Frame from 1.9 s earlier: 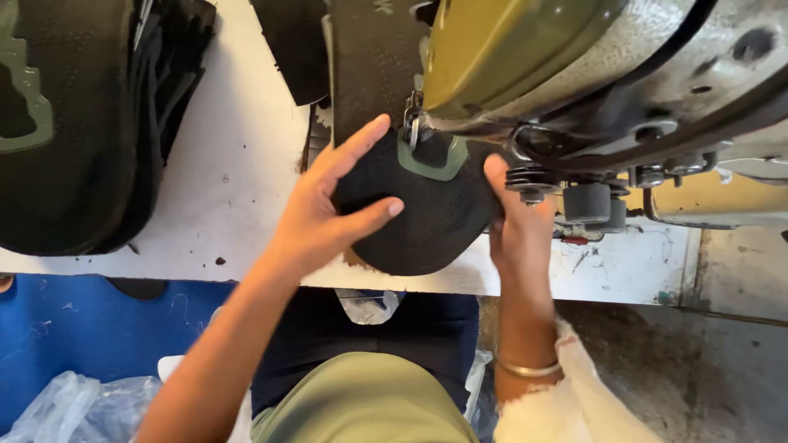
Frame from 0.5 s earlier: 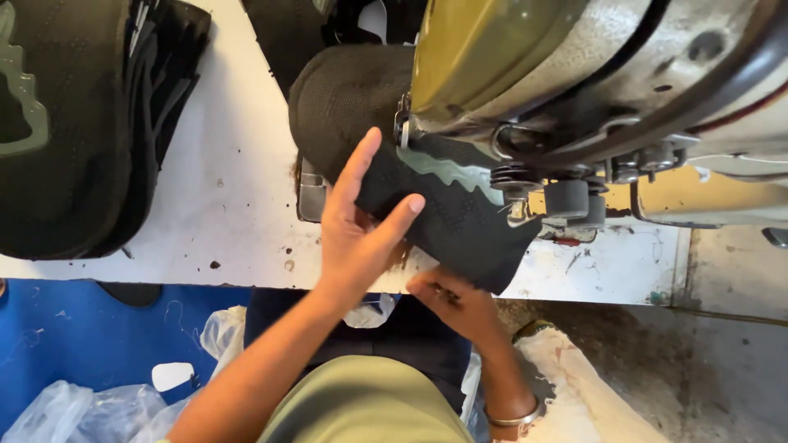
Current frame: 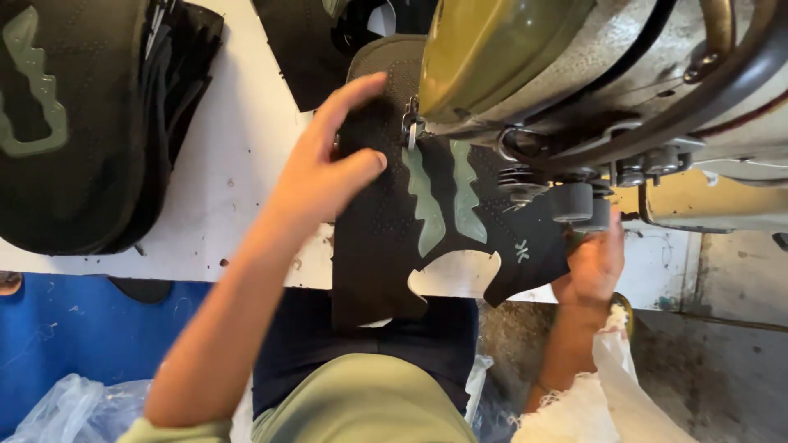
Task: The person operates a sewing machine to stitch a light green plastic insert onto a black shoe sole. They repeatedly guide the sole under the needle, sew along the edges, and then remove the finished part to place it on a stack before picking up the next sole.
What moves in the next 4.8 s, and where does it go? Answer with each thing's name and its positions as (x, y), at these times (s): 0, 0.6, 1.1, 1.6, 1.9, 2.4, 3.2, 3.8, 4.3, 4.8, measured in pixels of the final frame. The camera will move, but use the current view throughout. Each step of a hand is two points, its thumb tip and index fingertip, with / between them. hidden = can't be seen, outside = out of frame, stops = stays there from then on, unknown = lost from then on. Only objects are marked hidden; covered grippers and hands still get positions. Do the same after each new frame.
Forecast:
black shoe panel with green insert: (437, 185) (414, 185) (422, 169) (428, 152) (428, 144) (418, 127) (416, 103) stops
black shoe panel with green insert: (34, 105) (34, 105) (34, 105) (34, 105) (34, 105) (34, 105) (34, 105) (55, 86) (146, 288) (445, 262)
green-handled thread snips: (478, 287) (524, 277) (560, 259) (564, 259) (574, 257) (544, 271) (510, 285) (439, 317) (463, 360) (563, 320)
left hand: (384, 178)/(399, 100) (374, 163)/(376, 123) (376, 148)/(362, 104) (393, 148)/(387, 107) (380, 125)/(365, 73) (391, 106)/(394, 52) (135, 58)/(78, 32) (15, 84)/outside (99, 414)/(106, 354) (413, 292)/(407, 240)
right hand: (593, 231)/(584, 191) (479, 273)/(487, 243) (519, 252)/(527, 241) (514, 253)/(523, 231) (531, 248)/(542, 241) (494, 264)/(501, 246) (490, 276)/(484, 286) (417, 313)/(412, 321) (436, 368)/(424, 346) (498, 316)/(519, 261)

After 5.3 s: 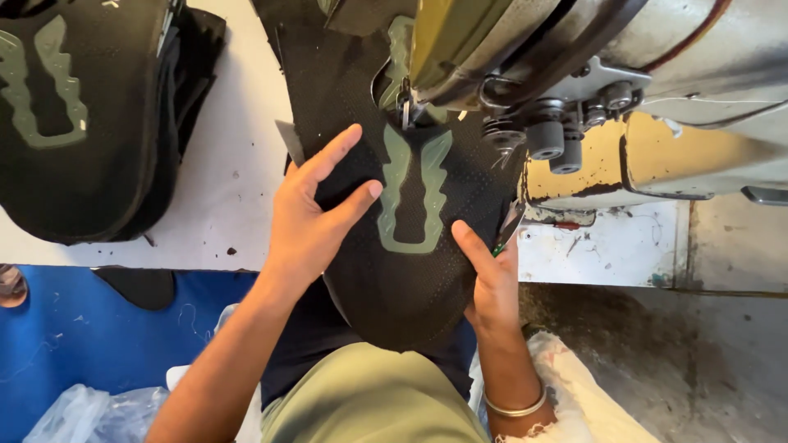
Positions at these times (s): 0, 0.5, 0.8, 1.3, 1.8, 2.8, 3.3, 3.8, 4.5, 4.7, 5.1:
black shoe panel with green insert: (392, 55) (392, 55) (392, 55) (388, 38) hidden hidden hidden hidden hidden hidden hidden
black shoe panel with green insert: (412, 191) (406, 170) (403, 168) (404, 165) (404, 165) (406, 155) (405, 140) (407, 134) (414, 126) (419, 124) (410, 121)
green-handled thread snips: (506, 231) (500, 208) hidden hidden hidden (506, 189) hidden hidden hidden hidden hidden
left hand: (377, 191)/(358, 131) (373, 153)/(349, 85) (338, 127)/(309, 73) outside unknown
right hand: (458, 230)/(473, 189) (449, 198)/(471, 154) (508, 179)/(505, 161) (467, 110)/(480, 100) (525, 163)/(530, 149) (458, 176)/(473, 151) (478, 151)/(482, 140) (472, 153)/(483, 141) (480, 150)/(484, 135) (504, 146)/(498, 135) (535, 146)/(522, 154)

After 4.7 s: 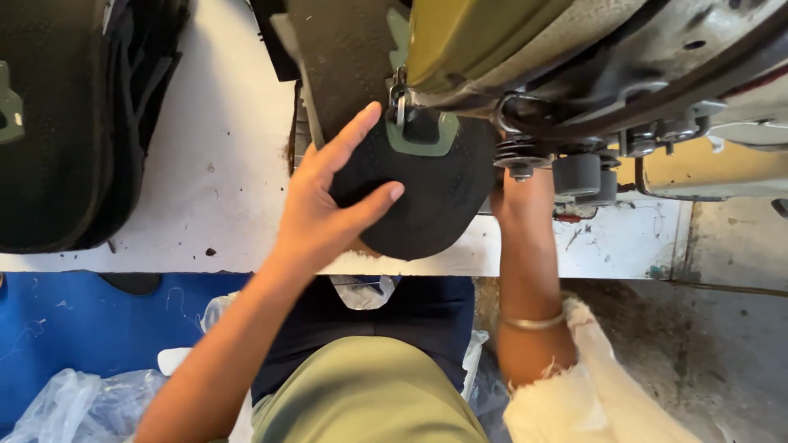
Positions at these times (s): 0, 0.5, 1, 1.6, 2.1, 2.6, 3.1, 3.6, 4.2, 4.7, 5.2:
black shoe panel with green insert: (419, 108) (408, 103) (426, 135) (428, 142) (426, 163) (398, 173) (419, 153) (408, 141) (394, 132) (394, 116) (381, 90)
green-handled thread snips: hidden hidden (501, 242) (444, 288) (472, 281) (504, 273) (572, 226) (533, 244) (506, 264) (538, 227) (513, 211)
left hand: (399, 194)/(377, 112) (384, 170)/(363, 92) (342, 151)/(312, 107) (412, 184)/(368, 103) (364, 169)/(349, 109) (355, 132)/(359, 104) (376, 151)/(359, 93) (369, 124)/(363, 69) (364, 108)/(370, 39) (363, 82)/(360, 4) (278, 29)/outside
right hand: (511, 130)/(505, 117) (542, 126)/(528, 135) (464, 226)/(476, 218) (425, 277)/(424, 272) (561, 190)/(559, 162) (472, 259)/(475, 247) (524, 211)/(533, 200) (495, 240)/(505, 219) (466, 258)/(477, 246) (493, 222)/(502, 207) (491, 210)/(491, 215)

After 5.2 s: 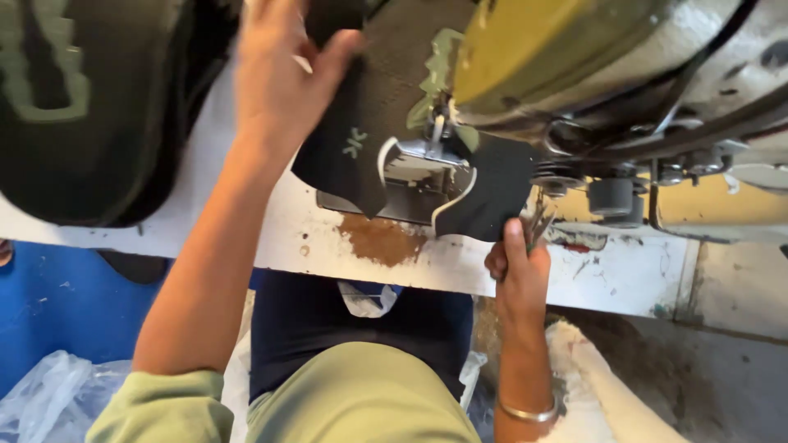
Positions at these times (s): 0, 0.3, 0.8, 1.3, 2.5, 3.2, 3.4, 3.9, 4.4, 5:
black shoe panel with green insert: (431, 105) (454, 98) (454, 98) (454, 98) (454, 98) (434, 54) (453, 35) hidden hidden hidden
black shoe panel with green insert: (43, 68) (43, 68) (19, 81) hidden (452, 188) (455, 166) (455, 166) (455, 166) (458, 159) (459, 149)
green-handled thread snips: (533, 231) (494, 288) (440, 312) (478, 360) (541, 247) hidden hidden hidden (557, 203) (562, 203)
left hand: (344, 41)/outside (84, 79)/outside (15, 87)/outside unknown
right hand: (512, 228)/(511, 233) (481, 279)/(465, 280) (419, 309)/(412, 302) (450, 367)/(440, 342) (480, 238)/(488, 208) (569, 176)/(556, 181) (554, 150)/(559, 133) (558, 206)/(572, 210) (514, 183)/(521, 171) (529, 185)/(537, 167)

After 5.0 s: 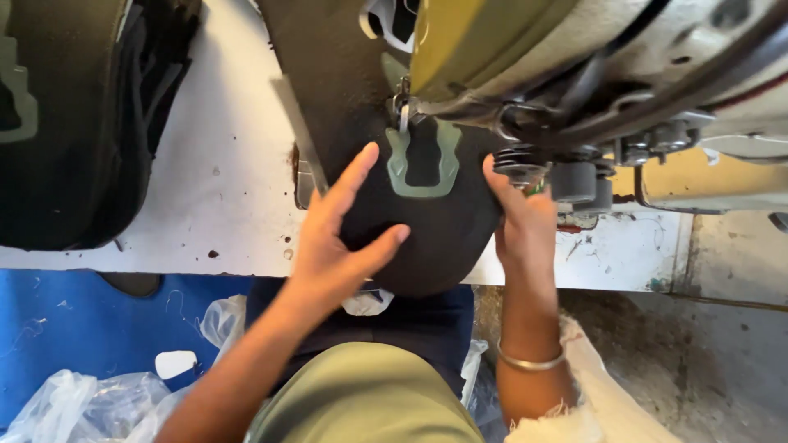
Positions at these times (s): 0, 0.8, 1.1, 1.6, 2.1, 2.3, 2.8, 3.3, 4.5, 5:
black shoe panel with green insert: (416, 141) (411, 118) (416, 116) (410, 97) (434, 128) (441, 142) (434, 141) (429, 185) (415, 166) (405, 163)
green-handled thread snips: (533, 187) hidden hidden hidden (543, 209) (523, 246) (462, 270) hidden (570, 252) (526, 280)
left hand: (399, 225)/(362, 141) (405, 198)/(368, 121) (382, 195)/(373, 105) (399, 175)/(369, 91) (367, 154)/(375, 107) (365, 156)/(316, 95) (426, 199)/(379, 132) (362, 168)/(388, 96) (374, 173)/(351, 105) (370, 146)/(371, 80)
right hand: (498, 171)/(505, 152) (497, 141)/(512, 119) (481, 162)/(488, 142) (541, 146)/(522, 140) (520, 185)/(525, 185) (488, 222)/(497, 230) (435, 260)/(426, 262) (545, 221)/(514, 200) (526, 247)/(533, 226) (484, 281)/(494, 261)

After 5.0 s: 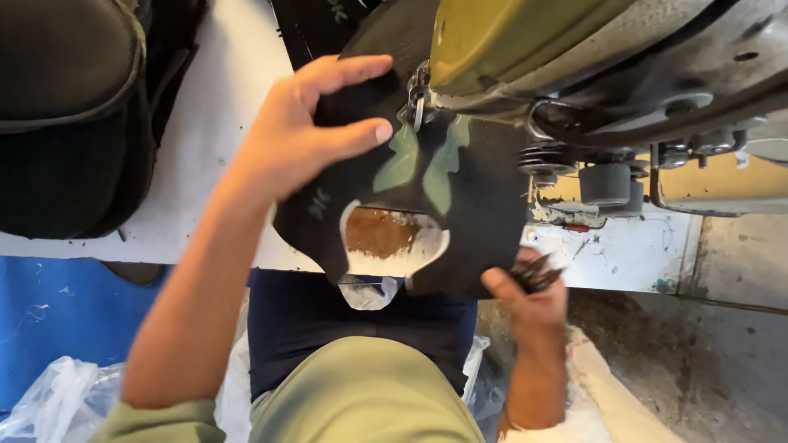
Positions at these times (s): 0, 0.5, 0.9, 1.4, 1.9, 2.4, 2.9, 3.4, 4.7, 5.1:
black shoe panel with green insert: (419, 154) (422, 138) (423, 120) (401, 80) (420, 82) (420, 82) (420, 82) (420, 82) (420, 82) outside
black shoe panel with green insert: (43, 150) (43, 150) (43, 150) (43, 150) (43, 150) (130, 247) (346, 299) (450, 234) (438, 147) (438, 147)
green-handled thread snips: (536, 274) (544, 265) (560, 264) (552, 234) (483, 277) (386, 321) (473, 337) (573, 297) (582, 197) hidden
left hand: (385, 135)/(387, 67) (384, 121)/(389, 37) (391, 107)/(396, 24) (368, 58)/outside (58, 114)/outside (77, 407)/outside (279, 387)/(197, 289) (416, 283)/(403, 218) (265, 41)/(268, 26) outside
right hand: (493, 275)/(504, 255) (498, 268)/(515, 250) (510, 264)/(526, 245) (515, 227)/(520, 215) (464, 270)/(451, 272) (374, 356)/(349, 311) (421, 341)/(423, 298) (510, 286)/(533, 238) (622, 156)/(582, 156) (528, 105)/(529, 66)

